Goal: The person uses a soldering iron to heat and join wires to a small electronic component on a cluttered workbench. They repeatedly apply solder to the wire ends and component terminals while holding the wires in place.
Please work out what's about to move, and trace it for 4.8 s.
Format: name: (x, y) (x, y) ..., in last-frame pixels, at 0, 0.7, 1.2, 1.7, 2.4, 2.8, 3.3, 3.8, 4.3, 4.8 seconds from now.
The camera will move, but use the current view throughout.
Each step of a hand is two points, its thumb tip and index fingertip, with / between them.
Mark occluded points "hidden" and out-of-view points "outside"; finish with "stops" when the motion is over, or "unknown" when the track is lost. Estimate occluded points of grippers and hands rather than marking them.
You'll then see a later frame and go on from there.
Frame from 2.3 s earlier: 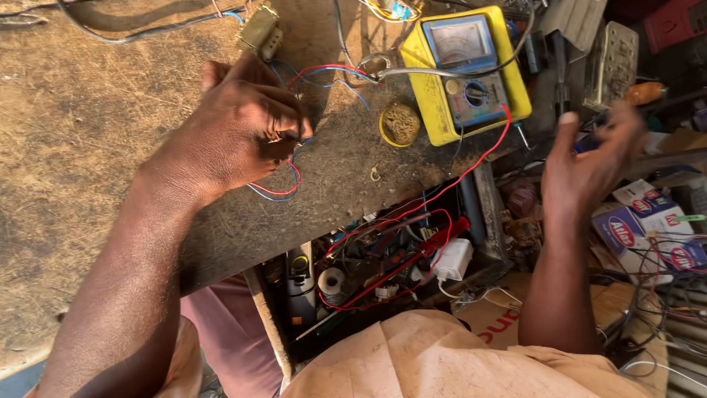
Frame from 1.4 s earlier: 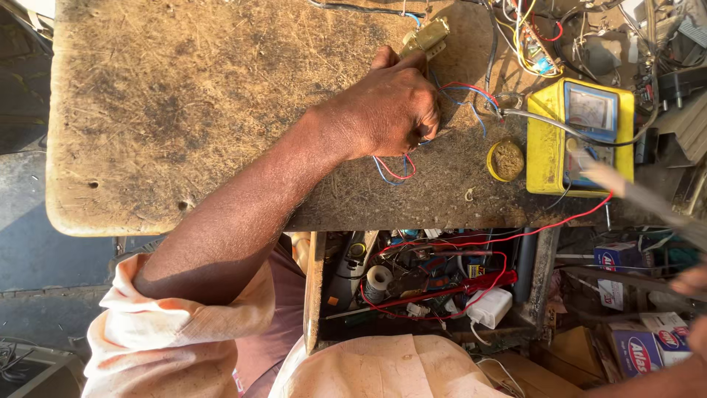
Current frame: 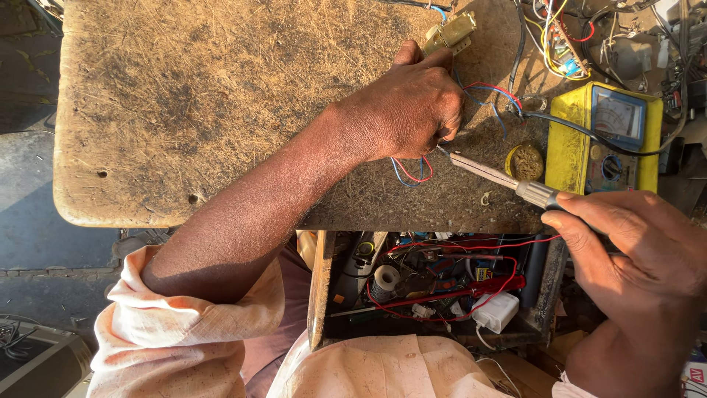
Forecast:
soldering iron with black handle: (536, 195) (538, 202) (650, 213) outside (698, 203) stops
thin red and blue wire pair: (482, 88) (478, 87) (478, 87) (482, 90) (476, 88) (442, 99) (442, 99) (442, 99) (452, 75) (469, 97)
left hand: (432, 150)/(441, 142) (426, 145)/(433, 146) (430, 150)/(439, 142) (403, 152)/(431, 142) (421, 144)/(436, 143) (444, 64)/(456, 67) (423, 28)/outside (420, 96)/(438, 42) (412, 69)/(430, 7) (418, 80)/(432, 34)
right hand: (548, 210)/(572, 203) (555, 220)/(578, 210) (646, 251)/(658, 245) outside (670, 222)/(667, 243) unknown

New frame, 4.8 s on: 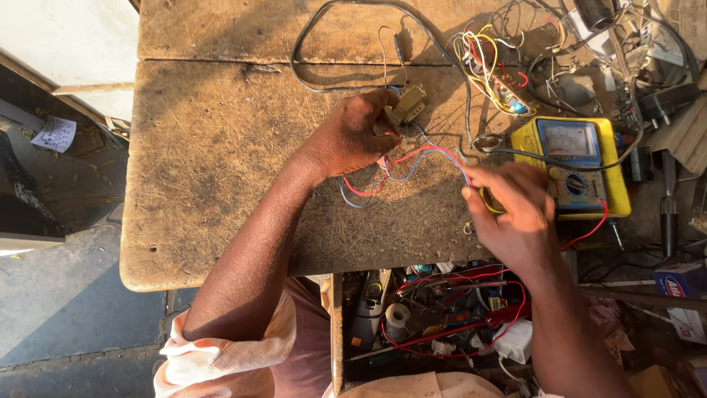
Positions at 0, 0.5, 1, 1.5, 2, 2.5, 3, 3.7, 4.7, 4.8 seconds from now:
thin red and blue wire pair: (425, 150) (429, 188) (424, 182) stops
left hand: (396, 140)/(400, 103) (398, 140)/(400, 104) (400, 159)/(400, 102) (378, 143)/(398, 98) (420, 165)/(445, 125) (430, 171)/(435, 161) (424, 162)/(433, 154) (434, 166)/(438, 156) (433, 175)/(437, 166) (434, 176)/(438, 167)
right hand: (470, 187)/(470, 167) (451, 251)/(454, 226) (491, 192)/(497, 176) (470, 177)/(468, 156) (440, 171)/(441, 152) (444, 171)/(456, 163) (481, 190)/(497, 167) (446, 170)/(450, 161) (490, 213)/(515, 173) (486, 211)/(515, 172)

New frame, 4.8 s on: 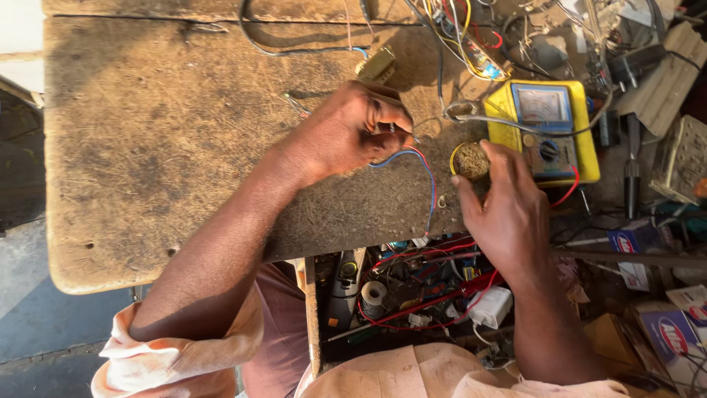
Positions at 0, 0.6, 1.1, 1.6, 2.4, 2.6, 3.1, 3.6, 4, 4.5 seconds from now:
soldering iron with black handle: (632, 170) (632, 170) (632, 170) (632, 170) (632, 170) (632, 170) (650, 190) (701, 229) (553, 201) (528, 187)
small round yellow flux tin: (470, 161) (433, 145) (430, 146) (429, 148) (469, 166) stops
thin red and blue wire pair: (413, 151) (413, 151) (413, 151) (413, 151) (416, 155) (416, 155) (416, 154) (418, 152) (422, 154) (426, 160)
right hand: (458, 181)/(488, 140) (423, 169)/(451, 117) (418, 170)/(449, 117) (417, 170)/(446, 121) (522, 190)/(548, 167) (630, 197)/(670, 188) (642, 212)/(659, 205) outside (597, 206)/(587, 208) (567, 192)/(560, 191)

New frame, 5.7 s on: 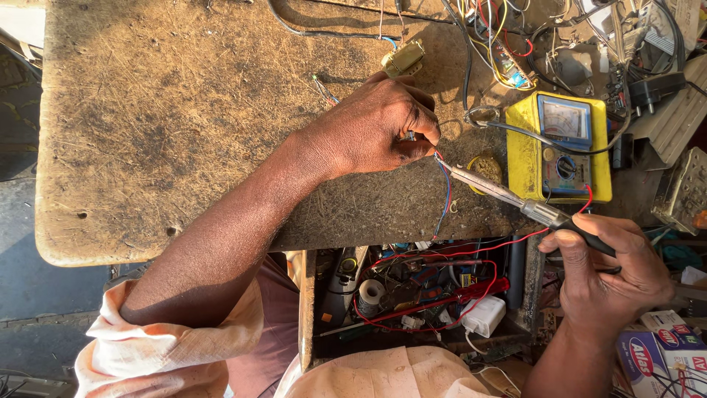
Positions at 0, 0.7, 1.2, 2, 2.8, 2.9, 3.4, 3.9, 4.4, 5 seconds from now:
soldering iron with black handle: (539, 212) (537, 215) (537, 215) (704, 223) (646, 192) stops
small round yellow flux tin: (484, 172) (484, 172) (484, 172) (484, 172) (484, 172) (484, 172) (484, 172) (457, 159) (454, 157) (464, 152)
thin red and blue wire pair: (442, 165) (443, 166) (442, 166) (438, 155) (435, 156) (436, 155) (439, 157) (436, 227) (431, 191) (425, 148)
left hand: (429, 157)/(431, 148) (426, 154)/(433, 145) (425, 155)/(430, 146) (422, 149)/(432, 140) (417, 154)/(424, 144) (418, 153)/(425, 144) (421, 151)/(427, 141) (420, 155)/(426, 143) (421, 160)/(425, 147) (413, 131)/(418, 123)
right hand: (566, 231)/(585, 220) (564, 235)/(583, 225) (563, 235)/(582, 225) (706, 260)/outside (636, 222)/(652, 214) (633, 217)/(655, 204) (473, 192)/(506, 147) (447, 182)/(489, 128) (441, 182)/(485, 130) (458, 168)/(475, 143)

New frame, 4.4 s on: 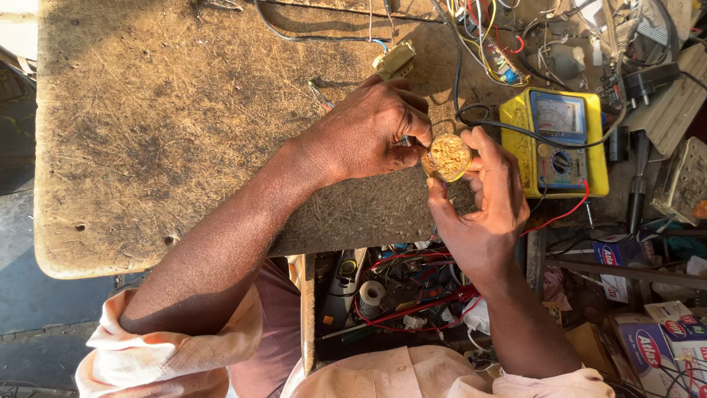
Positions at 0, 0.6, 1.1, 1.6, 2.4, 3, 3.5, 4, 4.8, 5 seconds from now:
soldering iron with black handle: (637, 186) (637, 186) (637, 186) hidden hidden hidden (631, 195) (686, 218) (528, 170) (514, 163)
small round yellow flux tin: (449, 157) (460, 152) stops
thin red and blue wire pair: (427, 192) (420, 149) (374, 162) (383, 169) (383, 170) (419, 167) stops
left hand: (416, 160)/(420, 147) (407, 132)/(412, 124) (395, 146)/(397, 141) (389, 158)/(389, 151) (391, 159)/(383, 152) (386, 156)/(379, 151) (379, 153)/(373, 152) (389, 156)/(386, 151) (398, 157)/(398, 136) (400, 152)/(401, 131)
right hand: (437, 182)/(479, 129) (454, 168)/(469, 142) (407, 174)/(394, 160) (419, 181)/(405, 169) (418, 184)/(405, 171) (510, 208)/(539, 193) (639, 213)/(650, 218) (691, 241)/(694, 241) (563, 174)/(566, 166) (540, 165)/(547, 152)

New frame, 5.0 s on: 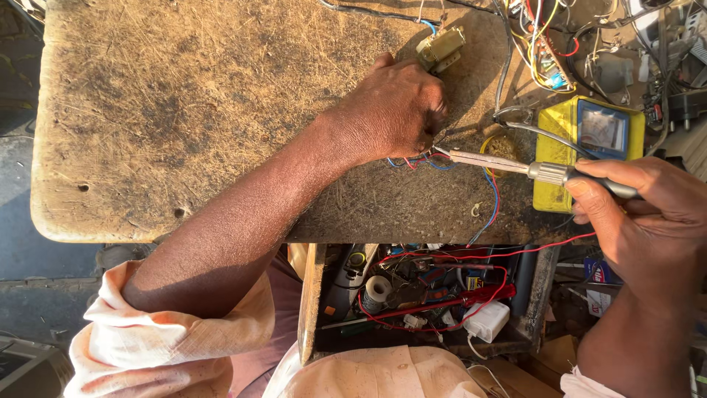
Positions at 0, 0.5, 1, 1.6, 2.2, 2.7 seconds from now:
soldering iron with black handle: (548, 172) (544, 170) (542, 158) (538, 157) (542, 159) (558, 164)
right hand: (576, 178)/(587, 165) (572, 178)/(582, 165) (568, 175)/(571, 150) (564, 175)/(561, 150) (564, 176)/(566, 149) (593, 188)/(596, 162)

